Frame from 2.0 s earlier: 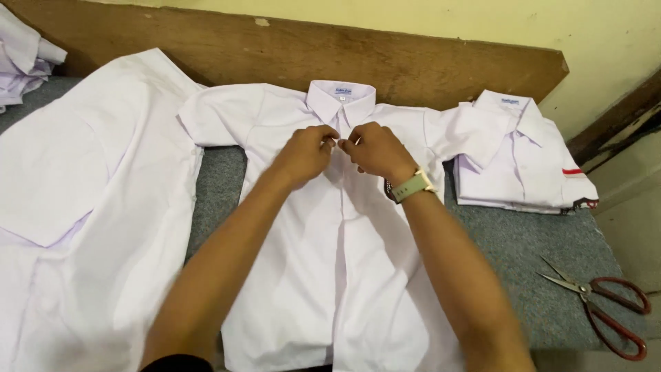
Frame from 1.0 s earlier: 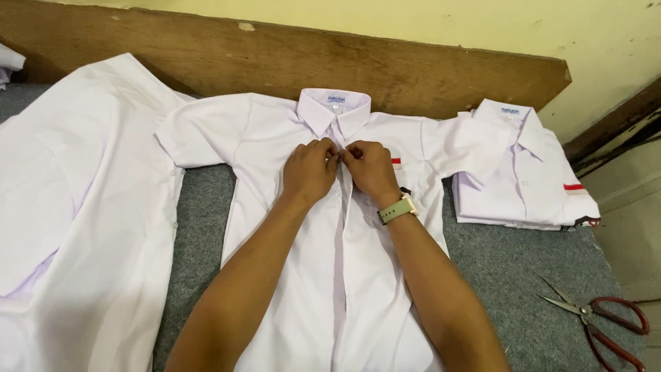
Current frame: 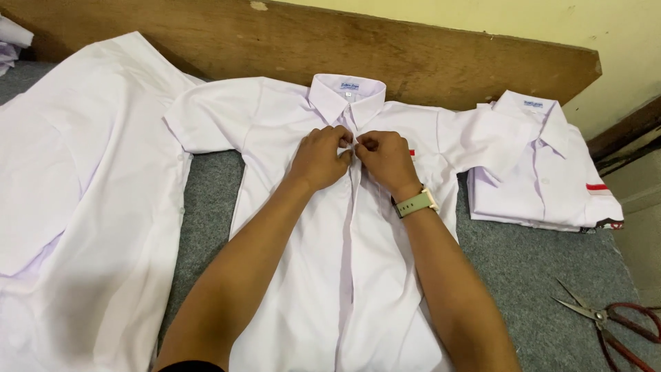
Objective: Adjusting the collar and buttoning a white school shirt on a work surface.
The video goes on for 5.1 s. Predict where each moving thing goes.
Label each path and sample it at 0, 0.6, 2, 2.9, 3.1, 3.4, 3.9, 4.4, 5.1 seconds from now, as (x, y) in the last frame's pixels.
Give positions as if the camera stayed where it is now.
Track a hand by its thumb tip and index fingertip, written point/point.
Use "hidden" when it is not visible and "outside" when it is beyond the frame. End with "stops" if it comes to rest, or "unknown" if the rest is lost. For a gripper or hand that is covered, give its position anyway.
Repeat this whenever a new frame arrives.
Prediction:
left hand: (347, 150)/(350, 145) (345, 148)/(348, 143) (346, 150)/(346, 142) (344, 141)/(348, 141) (340, 139)/(346, 139) (340, 144)/(344, 140) (341, 146)/(337, 136) (345, 153)/(346, 135) (354, 141)/(343, 137)

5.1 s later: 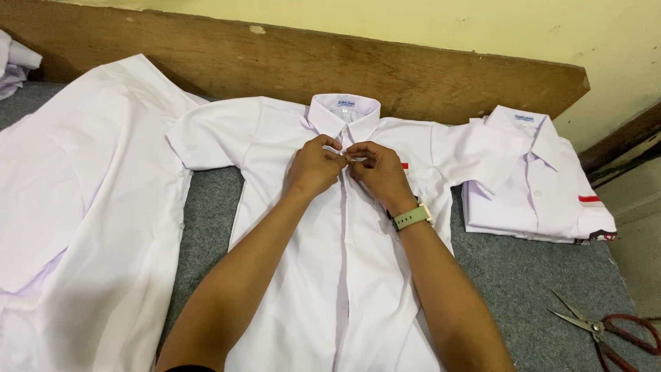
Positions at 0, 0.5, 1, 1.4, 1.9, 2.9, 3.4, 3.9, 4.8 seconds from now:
left hand: (349, 156)/(339, 152) (337, 159)/(338, 150) (334, 169)/(343, 150) (346, 169)/(344, 157) (343, 165)/(347, 157) (344, 163)/(349, 157) (342, 165)/(347, 157) (341, 160)/(345, 155) (339, 168)/(340, 151)

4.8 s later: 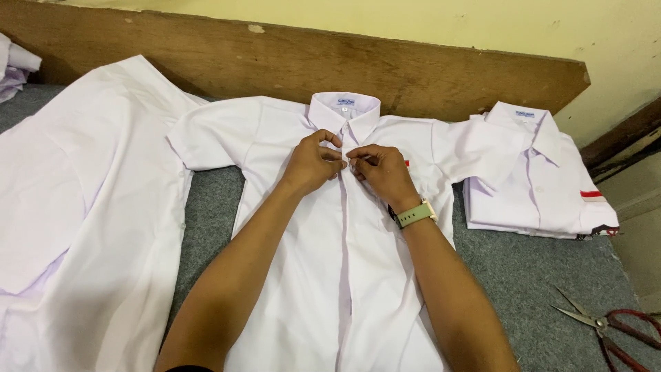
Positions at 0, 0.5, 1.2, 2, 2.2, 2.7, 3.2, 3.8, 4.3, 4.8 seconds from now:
left hand: (340, 166)/(340, 149) (341, 165)/(334, 150) (341, 165)/(335, 147) (340, 159)/(337, 139) (339, 160)/(338, 140) (345, 162)/(331, 164) (351, 194)/(341, 201) (355, 189)/(349, 201) (349, 199)/(344, 210) (353, 197)/(346, 211)
right hand: (353, 164)/(349, 157) (356, 165)/(351, 158) (352, 168)/(348, 158) (352, 165)/(349, 158) (353, 165)/(348, 160) (354, 153)/(352, 151) (350, 129)/(349, 124) (350, 121)/(350, 117) (346, 126)/(350, 122) (354, 129)/(353, 121)

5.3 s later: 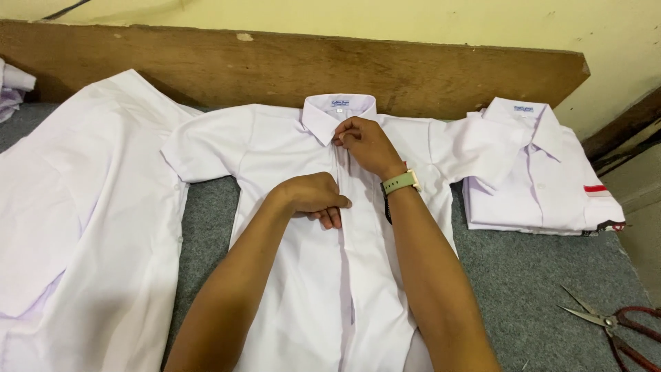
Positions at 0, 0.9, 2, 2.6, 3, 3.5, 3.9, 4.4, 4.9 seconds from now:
left hand: (347, 207)/(341, 220) (340, 207)/(342, 202) (341, 204)/(339, 202) (349, 201)/(346, 198) stops
right hand: (341, 137)/(333, 132) (351, 199)/(357, 202) (349, 196)/(358, 206) (353, 193)/(354, 206) (349, 191)/(350, 201) (351, 197)/(348, 196) (349, 196)/(348, 191) (351, 201)/(348, 195) (349, 206)/(346, 197)

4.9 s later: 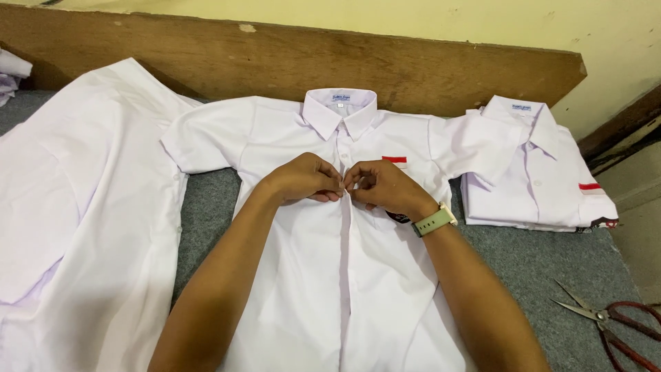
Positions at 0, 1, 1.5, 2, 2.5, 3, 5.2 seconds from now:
left hand: (342, 189)/(343, 188) (345, 189)/(339, 189) (343, 190)/(341, 187) (341, 195)/(335, 178) (350, 206)/(338, 186) (370, 279)/(372, 236) outside/(474, 346)
right hand: (348, 198)/(346, 189) (344, 203)/(349, 195) (342, 202)/(349, 195) (345, 200)/(348, 193) (348, 196)/(345, 186) (358, 140)/(356, 110) (335, 175)/(331, 157)

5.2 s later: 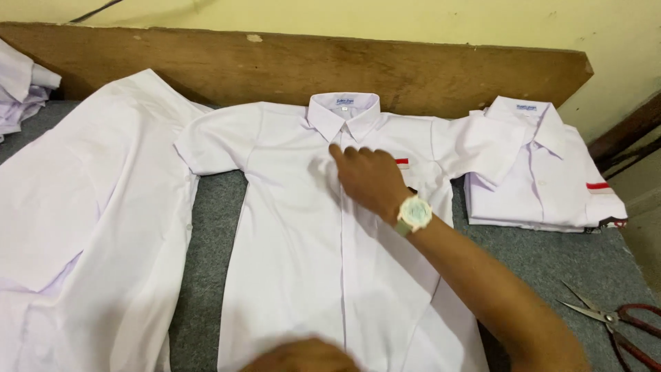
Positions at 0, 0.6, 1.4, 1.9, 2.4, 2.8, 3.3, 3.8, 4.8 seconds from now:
left hand: outside/(477, 342) (402, 278)/(402, 278) (327, 231)/(343, 251) (399, 272)/(413, 257) (396, 280)/(410, 256) (408, 282)/(418, 233) (341, 230)/(345, 218) (339, 235)/(351, 205) (339, 236)/(361, 190)
right hand: (342, 174)/(339, 157) (353, 265)/(349, 251) (392, 254)/(394, 247) (384, 254)/(390, 248) (362, 243)/(373, 238) (361, 233)/(374, 230) (356, 229)/(359, 222) (355, 233)/(358, 227) (357, 238)/(360, 232)

